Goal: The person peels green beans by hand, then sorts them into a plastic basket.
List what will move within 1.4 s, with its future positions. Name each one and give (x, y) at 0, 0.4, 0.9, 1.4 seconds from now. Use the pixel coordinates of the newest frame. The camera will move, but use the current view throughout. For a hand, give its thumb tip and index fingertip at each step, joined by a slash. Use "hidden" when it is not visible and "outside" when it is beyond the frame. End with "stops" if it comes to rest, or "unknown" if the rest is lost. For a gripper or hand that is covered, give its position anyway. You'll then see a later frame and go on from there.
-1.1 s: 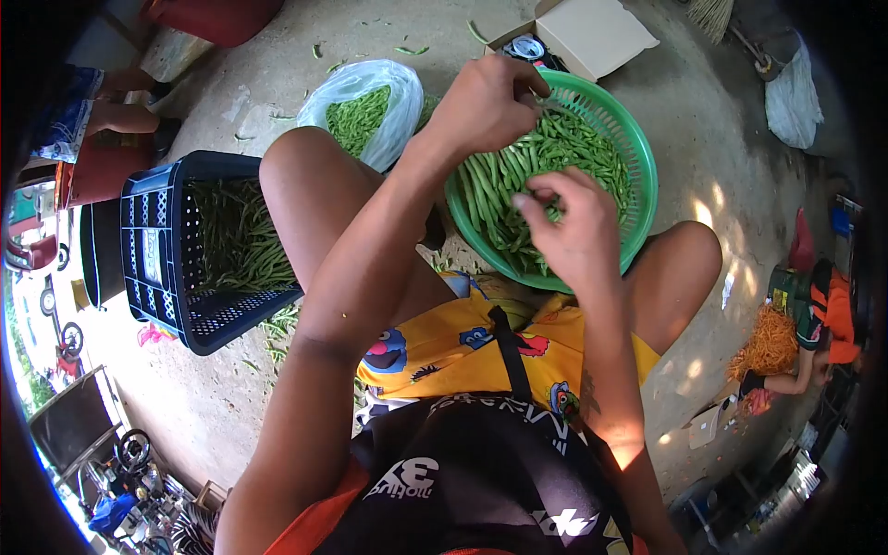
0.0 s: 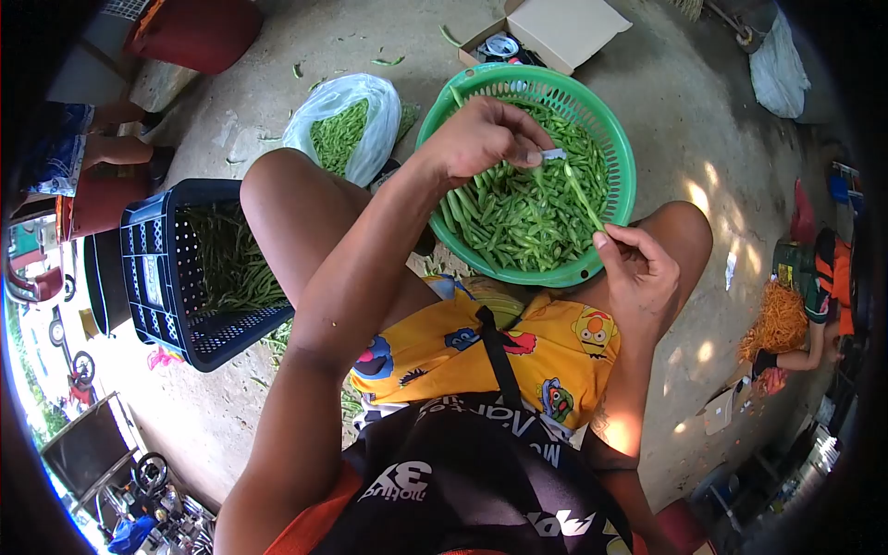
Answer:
small metal blade: (552, 154) (552, 153) (574, 184) (573, 184)
left hand: (535, 163)/(549, 147) (536, 160)/(549, 146) (555, 189)/(570, 177) (545, 183)/(563, 170)
right hand: (600, 235)/(608, 225) (591, 227)/(600, 216) (588, 223)/(595, 211) (591, 224)/(580, 223)

